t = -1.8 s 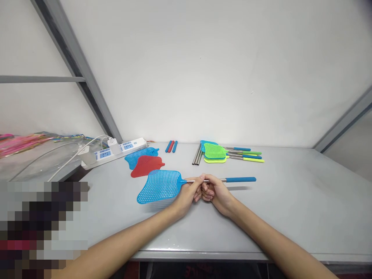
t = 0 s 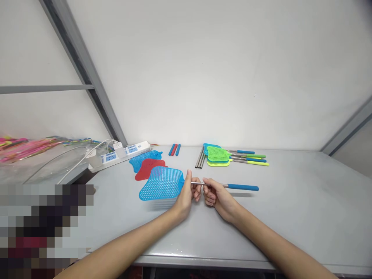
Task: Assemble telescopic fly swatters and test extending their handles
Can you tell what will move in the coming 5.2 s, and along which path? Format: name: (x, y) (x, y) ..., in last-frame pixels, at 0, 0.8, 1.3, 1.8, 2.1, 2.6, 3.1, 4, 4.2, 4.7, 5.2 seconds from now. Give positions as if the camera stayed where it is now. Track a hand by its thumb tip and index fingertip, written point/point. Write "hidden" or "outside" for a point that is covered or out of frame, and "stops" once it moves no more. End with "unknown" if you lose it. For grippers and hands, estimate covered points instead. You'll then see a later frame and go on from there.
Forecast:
blue telescopic fly swatter: (198, 184) (193, 187) (194, 185) (194, 186) (194, 187) (197, 186) (201, 184) (204, 177) stops
left hand: (190, 171)/(199, 190) (187, 174)/(199, 181) (188, 173)/(200, 182) (192, 176)/(197, 191) (195, 178)/(197, 193) (201, 179)/(199, 195) (203, 178)/(199, 192) (205, 173)/(198, 184) (204, 173)/(198, 183) (203, 171)/(196, 182) (200, 168)/(193, 180)
right hand: (206, 179)/(208, 192) (203, 184)/(193, 194) (203, 183)/(192, 192) (205, 180)/(193, 195) (204, 179)/(195, 198) (206, 179)/(199, 198) (206, 180)/(211, 195) (209, 174)/(216, 185) (210, 173)/(218, 185) (211, 172)/(221, 183) (214, 170)/(224, 181)

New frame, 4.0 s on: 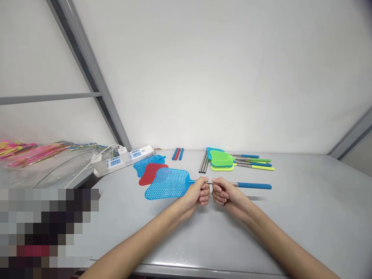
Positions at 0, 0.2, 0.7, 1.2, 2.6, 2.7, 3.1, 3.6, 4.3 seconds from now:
blue telescopic fly swatter: (208, 183) (208, 183) (207, 182) (207, 180) (196, 192) (196, 192) (197, 190) (199, 190) (195, 189)
left hand: (209, 179)/(202, 190) (209, 179)/(202, 190) (207, 177)/(201, 188) (204, 174)/(197, 187) (209, 186)/(208, 202) (209, 187)/(210, 203) (209, 187)/(207, 201) (210, 186)/(209, 200) (208, 187)/(205, 201)
right hand: (214, 180)/(221, 192) (214, 179)/(223, 191) (216, 178)/(226, 190) (218, 176)/(229, 188) (211, 186)/(216, 203) stops

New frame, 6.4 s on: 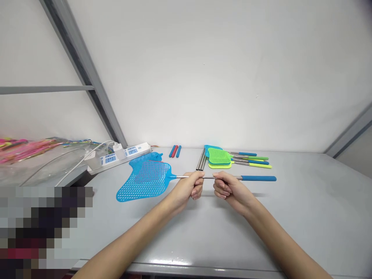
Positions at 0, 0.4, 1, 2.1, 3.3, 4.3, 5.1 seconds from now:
blue telescopic fly swatter: (195, 177) (197, 176) (201, 174) (199, 182) (185, 184) (184, 183) (184, 180)
left hand: (204, 173)/(195, 185) (202, 172)/(193, 183) (199, 170)/(189, 181) (203, 177)/(196, 190) (208, 177)/(205, 198) (206, 179)/(206, 195) (207, 174)/(202, 188)
right hand: (215, 174)/(227, 187) (218, 173)/(230, 185) (222, 173)/(233, 185) (215, 178)/(223, 192) (212, 178)/(216, 198) (212, 179)/(218, 194) (215, 175)/(227, 189)

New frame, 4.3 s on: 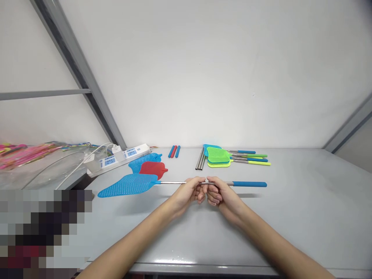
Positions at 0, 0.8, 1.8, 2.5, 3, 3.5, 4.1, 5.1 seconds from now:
blue telescopic fly swatter: (183, 183) (183, 179) (182, 179) (185, 176) (190, 181) (187, 185) (183, 187) (184, 186)
left hand: (204, 178)/(204, 194) (205, 173)/(200, 187) (201, 172)/(195, 186) (197, 171)/(190, 183) (198, 175)/(193, 189) (204, 181)/(203, 195) (206, 182)/(209, 197) (206, 182)/(201, 197)
right hand: (210, 177)/(217, 192) (214, 174)/(225, 187) (215, 173)/(228, 185) (218, 172)/(232, 183) (214, 177)/(224, 190) (211, 180)/(217, 197) stops

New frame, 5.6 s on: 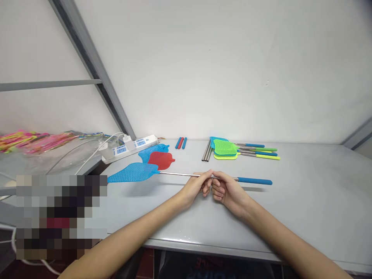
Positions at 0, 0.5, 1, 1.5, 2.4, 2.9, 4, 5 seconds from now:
blue telescopic fly swatter: (190, 175) (189, 176) (187, 176) (187, 176) (189, 175) (186, 170) (184, 161) (190, 167)
left hand: (211, 171)/(209, 188) (212, 174)/(211, 188) (210, 176)/(208, 188) (211, 175)/(208, 188) (213, 172)/(207, 186) (209, 168)/(207, 190) (218, 168)/(219, 175) (216, 176)/(209, 176)
right hand: (215, 172)/(220, 186) (214, 173)/(221, 186) (214, 172)/(221, 187) (214, 173)/(221, 187) (215, 172)/(223, 184) (220, 167)/(228, 180) (232, 164)/(242, 178) (234, 176)/(246, 185)

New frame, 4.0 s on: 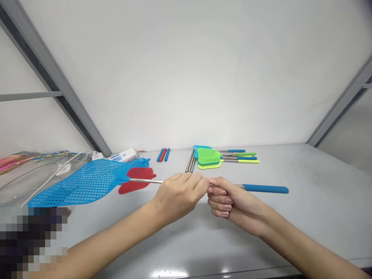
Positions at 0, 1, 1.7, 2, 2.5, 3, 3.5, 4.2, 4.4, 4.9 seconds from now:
blue telescopic fly swatter: (160, 182) (168, 186) (175, 182) (182, 182) (196, 177) (196, 177) (196, 176) (193, 173) (192, 174) (189, 174)
left hand: (198, 184)/(200, 191) (197, 192)/(191, 193) (200, 188)/(189, 188) (198, 185)/(188, 187) (195, 180)/(187, 181) (191, 176)/(184, 179) (188, 175)/(181, 178) (187, 173)/(178, 177) (184, 174)/(177, 178) (183, 174)/(174, 179)
right hand: (210, 179)/(221, 194) (215, 191)/(228, 199) (216, 183)/(228, 192) (215, 179)/(225, 189) (215, 176)/(224, 186) (214, 176)/(223, 186) (215, 175)/(224, 186) (218, 173)/(230, 182) stops

